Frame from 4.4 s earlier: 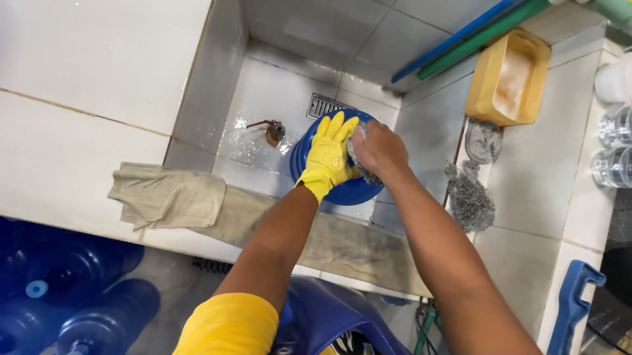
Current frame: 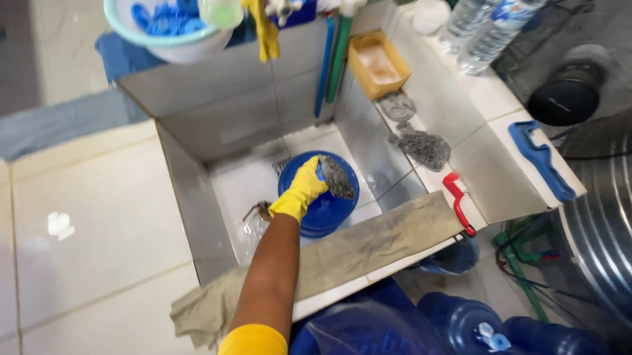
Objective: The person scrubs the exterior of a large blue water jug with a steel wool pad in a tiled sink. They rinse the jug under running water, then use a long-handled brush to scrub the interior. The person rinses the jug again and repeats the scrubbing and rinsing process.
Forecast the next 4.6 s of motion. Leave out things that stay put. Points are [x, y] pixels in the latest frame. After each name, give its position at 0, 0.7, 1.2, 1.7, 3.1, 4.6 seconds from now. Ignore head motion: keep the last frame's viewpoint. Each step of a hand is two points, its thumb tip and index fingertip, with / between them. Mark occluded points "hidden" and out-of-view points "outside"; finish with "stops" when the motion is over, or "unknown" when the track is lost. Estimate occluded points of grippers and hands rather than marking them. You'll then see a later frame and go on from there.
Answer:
large blue water jug: [317, 193] [319, 190] [317, 191] [313, 200] [314, 199] [276, 188]
dark steel wool ball: [337, 177] [334, 156] [323, 171] [328, 181] [329, 174] [286, 165]
left hand: [328, 183]/[320, 160] [340, 187]/[320, 166] [340, 187]/[318, 167] [335, 195]/[311, 173] [335, 185]/[316, 166] [277, 180]/[273, 174]
right hand: outside [331, 145]/[331, 136] [315, 153]/[322, 159] [313, 162]/[322, 160] [316, 157]/[317, 157] [284, 178]/[280, 166]

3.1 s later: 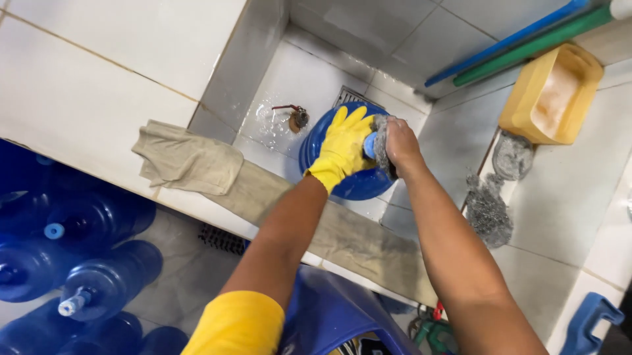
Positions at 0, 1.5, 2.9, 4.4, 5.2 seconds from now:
large blue water jug: [348, 152] [327, 110] [374, 94] [369, 101] [356, 98]
dark steel wool ball: [383, 146] [357, 79] [349, 74] [397, 143] [239, 109]
left hand: [376, 160]/[380, 126] [335, 104]/[338, 94] [413, 85]/[401, 83] [412, 98]/[415, 87] [392, 94]/[393, 72]
right hand: [390, 119]/[390, 119] [342, 106]/[351, 92] [327, 108]/[334, 87] [367, 132]/[392, 111] [265, 156]/[259, 126]

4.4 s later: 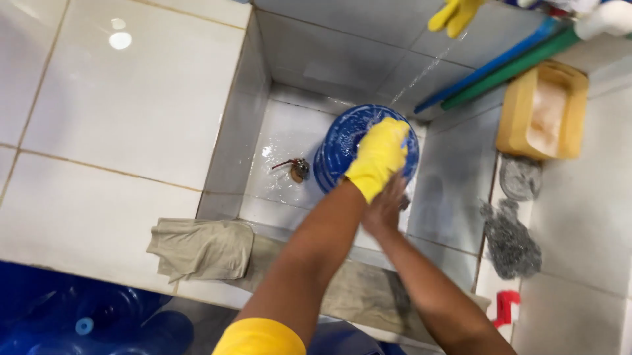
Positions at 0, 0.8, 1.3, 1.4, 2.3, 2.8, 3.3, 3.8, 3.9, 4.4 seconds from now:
large blue water jug: [363, 153] [350, 152] [336, 149] [339, 153] [352, 190] [352, 197] [358, 189] [347, 187] stops
dark steel wool ball: [399, 200] [240, 198] [268, 201] [268, 201] [268, 201] [268, 201] hidden hidden hidden hidden
grey mesh scouring pad: [511, 242] [511, 242] [499, 221] [498, 218] [411, 192] [368, 179] [381, 166] [373, 174] [402, 189] [368, 151]
left hand: [405, 144]/[406, 133] [385, 144]/[382, 124] [322, 130]/[302, 114] [321, 132]/[301, 115] [315, 150]/[302, 145] [306, 149]/[292, 145] [319, 153]/[308, 144] [296, 152]/[289, 154] [306, 151]/[298, 147] [303, 148]/[299, 147]
right hand: [367, 180]/[388, 157] [272, 222]/[261, 194] [467, 232]/[514, 209] [466, 238]/[512, 214] unknown

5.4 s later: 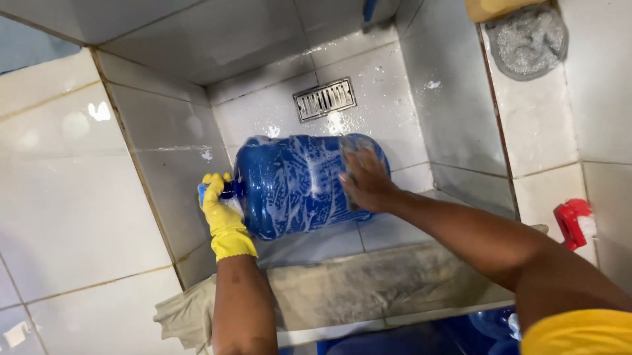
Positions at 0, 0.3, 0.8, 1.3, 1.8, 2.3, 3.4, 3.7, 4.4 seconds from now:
large blue water jug: [304, 184] [311, 186] [327, 194] [311, 185] [306, 185] [308, 179] [313, 183] [314, 185] [313, 179]
grey mesh scouring pad: [354, 158] [318, 152] [284, 142] [324, 175] [368, 143] [305, 143] [329, 171] [313, 148] [311, 147]
left hand: [222, 178]/[213, 178] [235, 176]/[226, 184] [265, 174]/[247, 171] [234, 174]/[220, 173] [229, 179]/[217, 172] [235, 170]/[224, 171] [234, 176]/[224, 174] [240, 177]/[230, 174] [225, 173]/[219, 180]
right hand: [338, 175]/[342, 154] [304, 159]/[298, 149] [281, 147]/[283, 154] [313, 222]/[309, 179] [354, 139]/[359, 138] [301, 159]/[292, 142] [323, 202]/[317, 174] [302, 148]/[300, 134] [294, 144]/[296, 138]

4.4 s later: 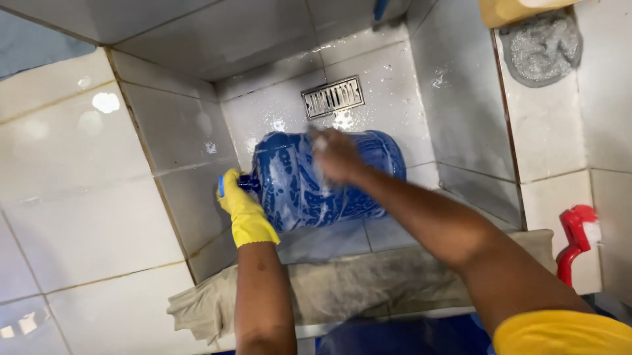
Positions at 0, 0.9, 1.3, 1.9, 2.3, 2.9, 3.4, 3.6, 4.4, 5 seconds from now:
grey mesh scouring pad: [321, 148] [313, 149] [330, 142] [387, 163] [311, 181] [297, 172] [347, 178] [332, 140] [335, 165] [323, 138]
left hand: [236, 171]/[230, 178] [263, 168]/[249, 166] [258, 178]/[245, 170] [251, 180]/[238, 170] [253, 184]/[241, 175] [250, 179]/[236, 177] [251, 186]/[232, 179] [254, 179]/[234, 169] [242, 176]/[225, 171] [246, 180]/[231, 171]
right hand: [305, 144]/[306, 138] [303, 139]/[294, 129] [317, 135]/[324, 141] [383, 163]/[388, 150] [294, 200]/[291, 162] [288, 187]/[282, 154] [346, 198]/[337, 184] [316, 147]/[322, 132] [321, 168]/[329, 152] [310, 135]/[323, 135]

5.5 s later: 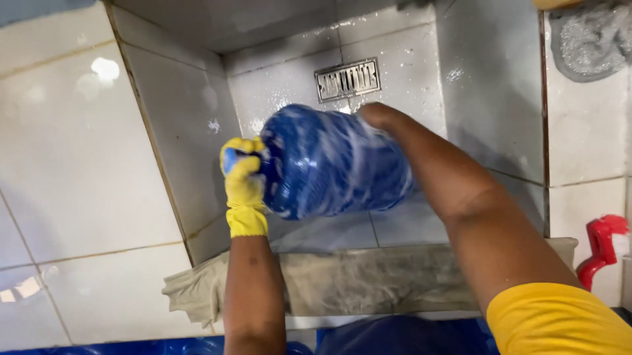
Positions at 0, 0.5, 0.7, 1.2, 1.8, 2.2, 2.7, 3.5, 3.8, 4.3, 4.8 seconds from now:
large blue water jug: [331, 163] [322, 173] [338, 179] [359, 187] [297, 201] [231, 209] [175, 222] [182, 258] [269, 241] [329, 193] [366, 217]
grey mesh scouring pad: [348, 120] [362, 129] [373, 127] [567, 142] [606, 152] stops
left hand: [262, 161]/[248, 145] [334, 170]/[321, 144] [354, 181]/[340, 153] [337, 175]/[299, 150] [221, 200]/[181, 190] [113, 208]/[116, 176] [195, 223]/[116, 181] [193, 270]/[153, 235] [241, 219]/[221, 177] [284, 170]/[252, 163] [395, 222]/[368, 181]
right hand: [351, 111]/[356, 119] [349, 152]/[351, 138] [366, 143]/[364, 119] [530, 151]/[535, 120] unknown

